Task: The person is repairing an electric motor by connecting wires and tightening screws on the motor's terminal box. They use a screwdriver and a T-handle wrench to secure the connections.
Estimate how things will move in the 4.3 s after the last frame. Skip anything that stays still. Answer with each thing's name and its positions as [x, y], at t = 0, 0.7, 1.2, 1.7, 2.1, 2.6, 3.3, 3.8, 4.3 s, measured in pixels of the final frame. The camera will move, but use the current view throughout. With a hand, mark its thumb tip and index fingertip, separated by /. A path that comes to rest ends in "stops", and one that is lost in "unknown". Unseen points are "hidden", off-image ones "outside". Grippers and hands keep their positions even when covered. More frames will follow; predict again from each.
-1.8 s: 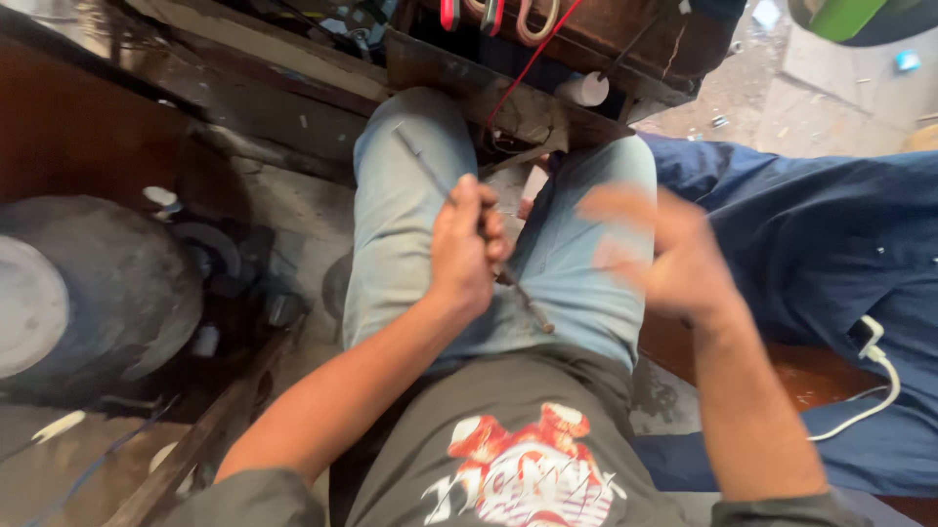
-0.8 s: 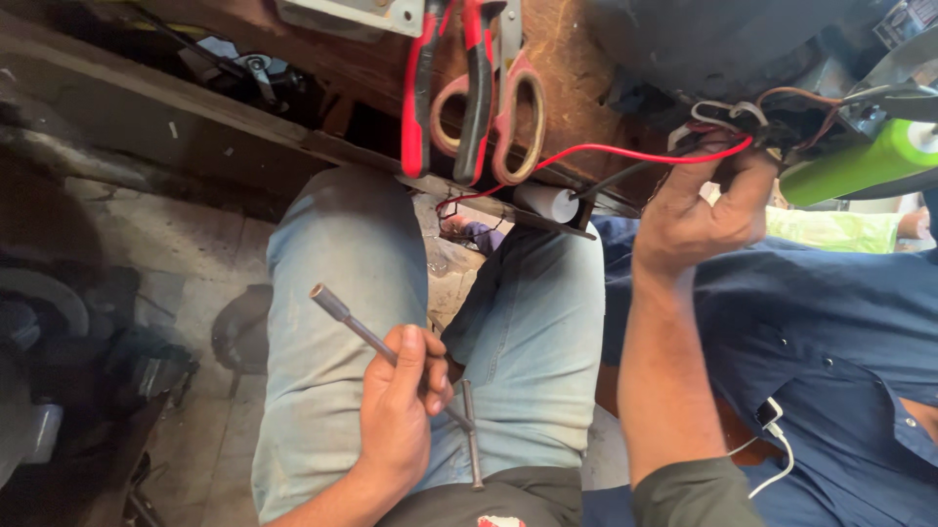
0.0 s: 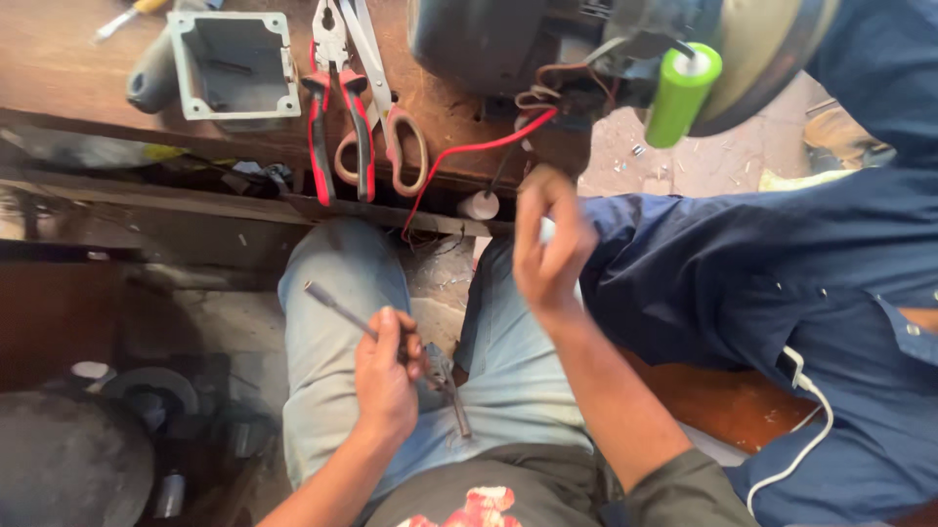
metal T-handle socket wrench: [381, 340] [485, 330] [553, 219] [560, 215] [563, 217] [568, 209] [571, 292] [566, 298] [562, 296]
left hand: [384, 310]/[408, 326] [495, 314]/[505, 307] [551, 137]/[562, 132] [549, 125]/[557, 137] [557, 124]/[567, 138] [518, 99]/[507, 98] [546, 131]/[524, 107] unknown
right hand: [534, 189]/[531, 184] [499, 389]/[490, 345] [554, 278]/[562, 243] [562, 273]/[571, 238] [573, 270]/[564, 234] [589, 255]/[571, 230] [590, 335]/[568, 309] [585, 342]/[567, 315] [582, 338]/[564, 312]

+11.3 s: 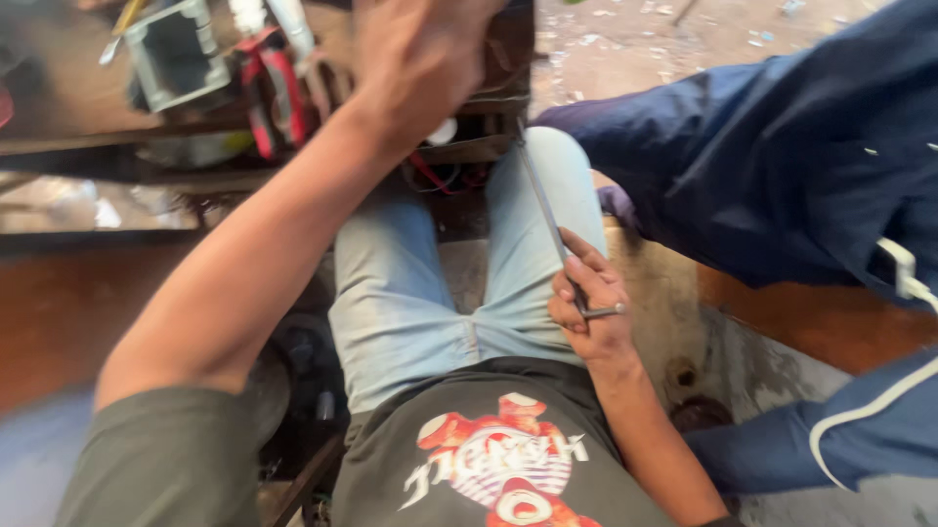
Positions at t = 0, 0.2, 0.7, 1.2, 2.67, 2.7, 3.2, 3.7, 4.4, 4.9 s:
metal T-handle socket wrench: [550, 222] [540, 217] [380, 241] [381, 139] [398, 51] [404, 55] [365, 14] [376, 37] [354, 43] [337, 43]
left hand: [459, 26]/outside [389, 21]/outside [350, 180]/[383, 192] [407, 103]/[399, 80] [421, 29]/outside [422, 33]/outside outside [421, 41]/outside [405, 4]/outside [407, 6]/[397, 4]
right hand: [573, 257]/[559, 234] [566, 257]/[550, 232] [494, 162]/[492, 165] [465, 8]/outside [465, 33]/[463, 10] [464, 33]/[463, 12] [451, 44]/[449, 22] [446, 82]/[444, 42] [440, 75]/[465, 29] [429, 93]/[438, 50]

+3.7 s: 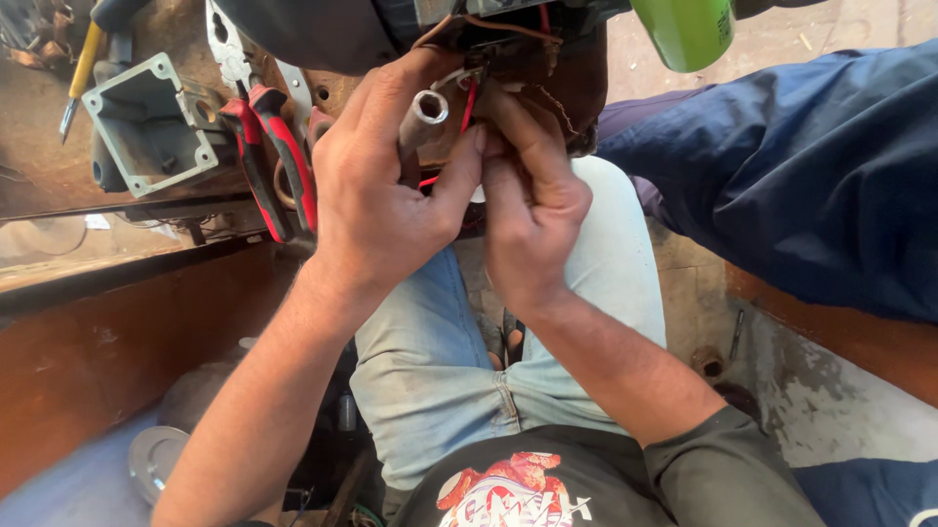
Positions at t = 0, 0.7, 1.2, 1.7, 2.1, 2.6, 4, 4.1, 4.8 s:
metal T-handle socket wrench: [416, 129] [390, 142] [366, 140] [388, 142] [424, 185] [394, 117] [413, 160] [414, 133] [445, 51]
left hand: [473, 124]/[439, 55] [454, 83]/[445, 79] [453, 81]/[441, 79] [447, 81]/[432, 63] [442, 101]/[438, 65] [431, 81]/[429, 67] [446, 105]/[429, 80] [445, 86]/[428, 66] [473, 46]/[457, 14]
right hand: [494, 148]/[492, 105] [491, 151]/[521, 91] [474, 166]/[486, 116] [469, 159]/[488, 105] [484, 161]/[508, 94] [492, 151]/[523, 87] [500, 111]/[506, 62] [504, 104]/[510, 57] [502, 42]/[491, 26]

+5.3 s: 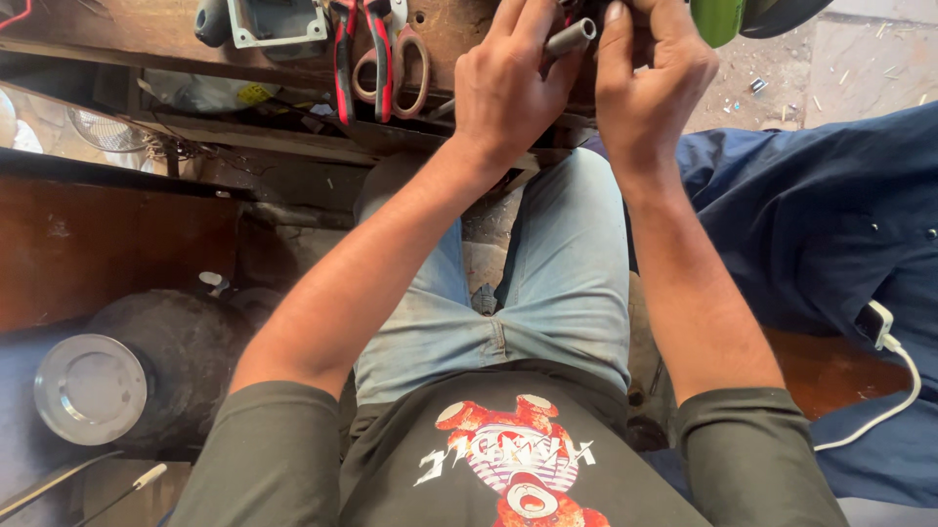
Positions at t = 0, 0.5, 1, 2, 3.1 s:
metal T-handle socket wrench: [535, 56] [496, 35] [491, 47] [436, 181] outside
left hand: [576, 36]/outside [539, 19]/[539, 8] [533, 30]/[511, 41] [500, 173]/[497, 161] outside
right hand: [619, 6]/outside [542, 67]/[556, 35] [514, 92]/[533, 75] [516, 61]/[517, 47] [565, 32]/[567, 19]

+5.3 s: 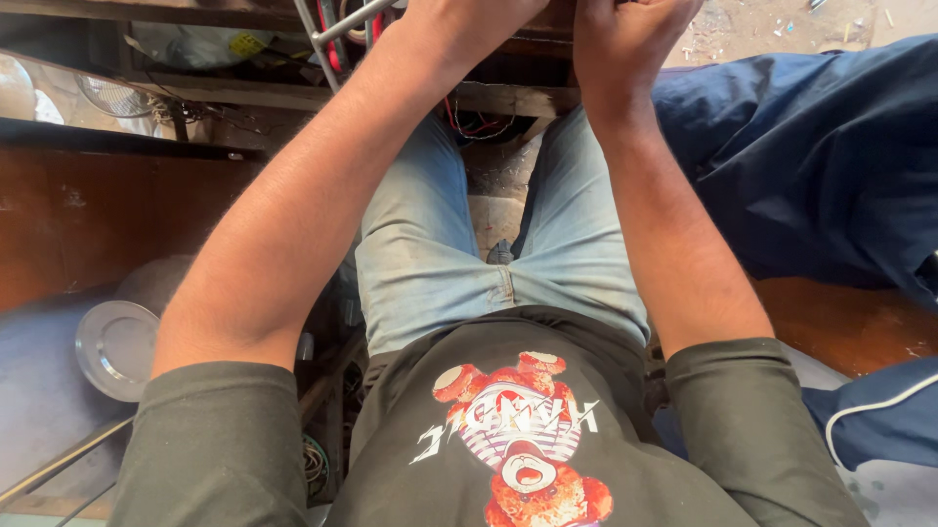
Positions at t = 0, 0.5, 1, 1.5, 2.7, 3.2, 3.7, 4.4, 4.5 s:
metal T-handle socket wrench: hidden hidden outside [574, 75] [587, 84] [587, 81] [581, 83] [537, 157] [521, 144]

